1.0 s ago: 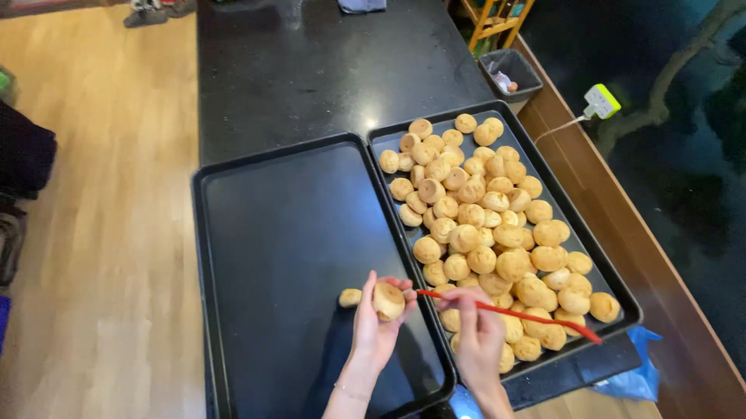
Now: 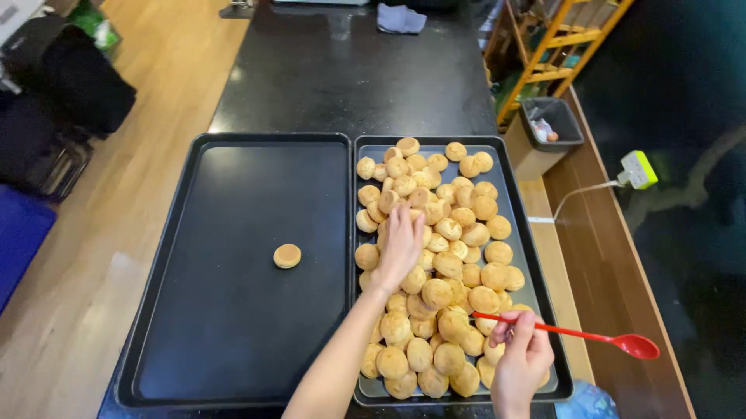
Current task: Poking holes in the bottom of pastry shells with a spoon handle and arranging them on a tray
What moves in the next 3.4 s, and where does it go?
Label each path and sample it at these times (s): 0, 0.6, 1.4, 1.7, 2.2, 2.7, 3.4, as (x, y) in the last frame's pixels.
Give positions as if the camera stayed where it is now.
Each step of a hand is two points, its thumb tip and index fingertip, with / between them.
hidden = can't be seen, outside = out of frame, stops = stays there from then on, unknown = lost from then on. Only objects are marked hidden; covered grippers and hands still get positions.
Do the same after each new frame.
red long-handled spoon: (565, 332) (425, 331) (417, 380) (476, 367) (568, 333) (631, 358) (489, 318)
round golden pastry shell: (287, 255) (310, 279) (378, 314) (407, 320) (501, 358) (556, 360) hidden
left hand: (421, 216)/(413, 204) (301, 260)/(317, 269) (367, 293)/(391, 299) (396, 298)/(422, 312) (523, 382)/(514, 344) (566, 374)/(564, 344) (242, 404)/(238, 415)
right hand: (530, 313)/(502, 320) (380, 314)/(360, 314) (384, 335)/(379, 329) (427, 333)/(410, 329) (532, 337)/(510, 358) (595, 345)/(564, 352) (491, 321)/(482, 303)

